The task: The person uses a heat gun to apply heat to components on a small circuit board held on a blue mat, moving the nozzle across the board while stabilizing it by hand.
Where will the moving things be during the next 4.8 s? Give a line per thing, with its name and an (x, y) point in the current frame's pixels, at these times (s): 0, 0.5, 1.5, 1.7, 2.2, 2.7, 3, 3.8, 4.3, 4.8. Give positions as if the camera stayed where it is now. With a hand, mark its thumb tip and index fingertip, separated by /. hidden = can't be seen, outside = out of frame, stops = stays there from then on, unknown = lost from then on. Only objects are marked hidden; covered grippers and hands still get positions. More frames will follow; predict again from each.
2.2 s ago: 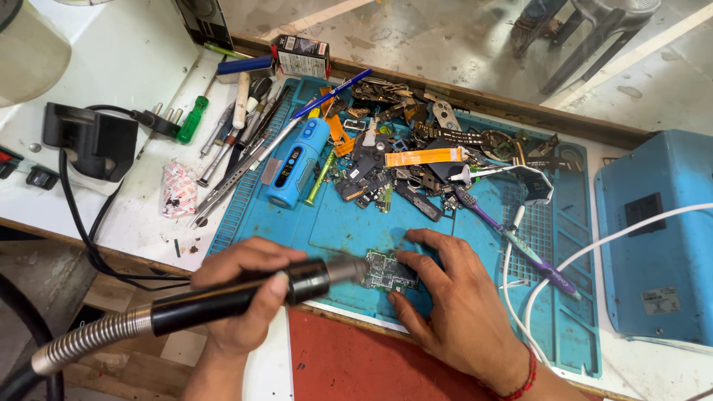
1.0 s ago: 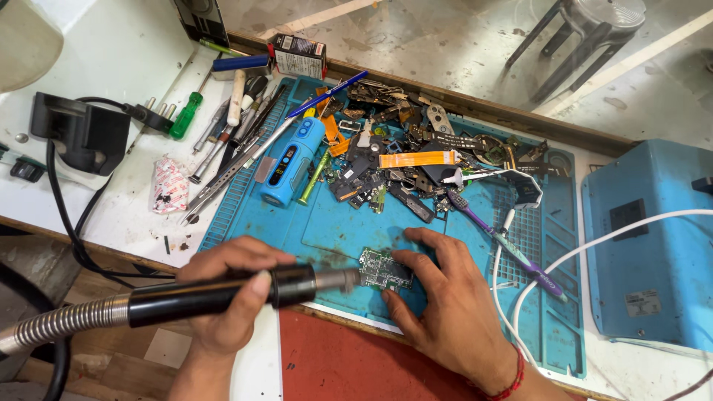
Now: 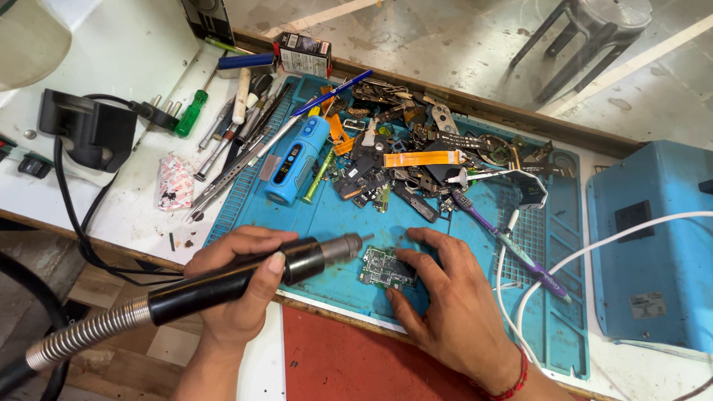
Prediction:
black heat gun with metal nozzle: (236, 282) (239, 302) (238, 297) (244, 290) (264, 302) (239, 282) (244, 286) (263, 299) stops
small green circuit board: (388, 268) (388, 267) (386, 271) (382, 273) (400, 281) (376, 254) (374, 271) (388, 281) stops
left hand: (279, 263)/(277, 251) (286, 280)/(282, 266) (281, 281)/(282, 266) (289, 277)/(287, 263) (297, 288)/(298, 277) (273, 272)/(269, 263) (278, 275)/(275, 268) (306, 290)/(302, 272) stops
right hand: (393, 294)/(403, 254) (392, 295)/(402, 254) (389, 298)/(399, 257) (387, 299)/(399, 254) (425, 301)/(423, 266) (398, 263)/(392, 242) (390, 281)/(392, 255) (410, 301)/(411, 266) stops

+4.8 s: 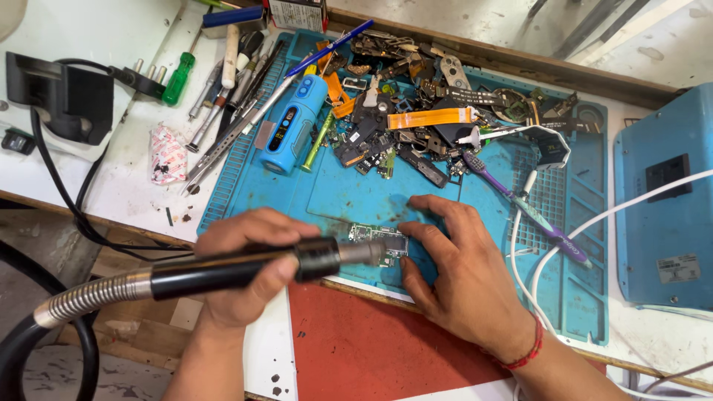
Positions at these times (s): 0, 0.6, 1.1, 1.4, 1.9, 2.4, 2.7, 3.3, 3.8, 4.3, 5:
black heat gun with metal nozzle: (245, 270) (248, 266) (255, 270) (241, 268) (243, 268) (242, 271) (247, 277) (220, 262) (226, 269) (220, 270) (223, 280)
small green circuit board: (379, 244) (376, 246) (373, 247) (379, 243) (377, 245) (378, 243) (376, 243) (378, 245) (384, 243) (389, 245) (393, 246)
left hand: (288, 256)/(287, 235) (296, 249)/(292, 235) (292, 251)/(290, 235) (287, 256)/(288, 240) (287, 253)/(284, 234) (288, 260)/(285, 242) (291, 261)/(288, 242) (270, 250)/(272, 235) (276, 250)/(275, 237) (271, 250)/(272, 241) (270, 253)/(272, 239)
right hand: (407, 265)/(404, 226) (404, 265)/(403, 226) (402, 264)/(401, 227) (404, 263)/(408, 229) (404, 265)/(405, 230) (404, 263)/(407, 229) (405, 265)/(407, 229) (407, 263)/(410, 230) (393, 271)/(403, 227) (395, 278)/(398, 226) (399, 274)/(402, 229)

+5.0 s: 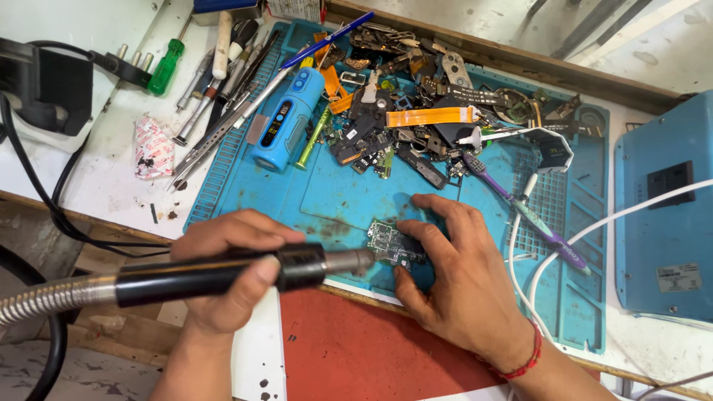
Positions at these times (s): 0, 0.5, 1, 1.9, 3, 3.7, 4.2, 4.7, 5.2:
black heat gun with metal nozzle: (221, 276) (222, 277) (225, 278) (221, 261) (223, 272) (218, 263) (216, 260) (215, 262) (255, 258)
left hand: (270, 249)/(272, 234) (269, 250)/(272, 233) (268, 253)/(270, 235) (274, 243)/(271, 228) (272, 254)/(269, 235) (264, 252)/(266, 237) (263, 249)/(266, 233) (269, 251)/(268, 235) (299, 248)/(293, 229)

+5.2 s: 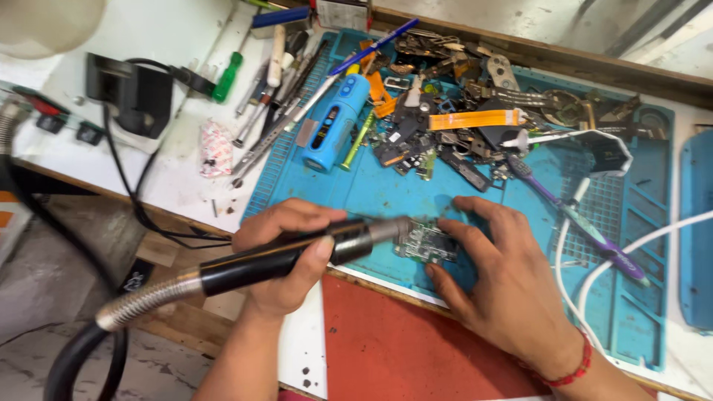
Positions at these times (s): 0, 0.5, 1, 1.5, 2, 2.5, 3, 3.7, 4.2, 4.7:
black heat gun with metal nozzle: (285, 260) (261, 269) (259, 265) (262, 262) (268, 258) (258, 261) (254, 257) (255, 271) (256, 269) (250, 263)
small green circuit board: (427, 242) (404, 247) (403, 247) (400, 238) (398, 241) (402, 238) (407, 237) (421, 240) stops
left hand: (328, 251)/(322, 231) (311, 262)/(308, 241) (311, 261)/(310, 239) (314, 259)/(311, 236) (321, 252)/(316, 232) (311, 253)/(309, 232) (299, 243)/(301, 226) (299, 246)/(299, 234) (297, 255)/(298, 240) (291, 247)/(292, 230)
right hand: (430, 269)/(444, 222) (438, 270)/(426, 230) (430, 263)/(435, 227) (428, 263)/(434, 226) (429, 265)/(431, 229) (432, 263)/(435, 227) (423, 268)/(433, 220) (427, 270)/(436, 225) stops

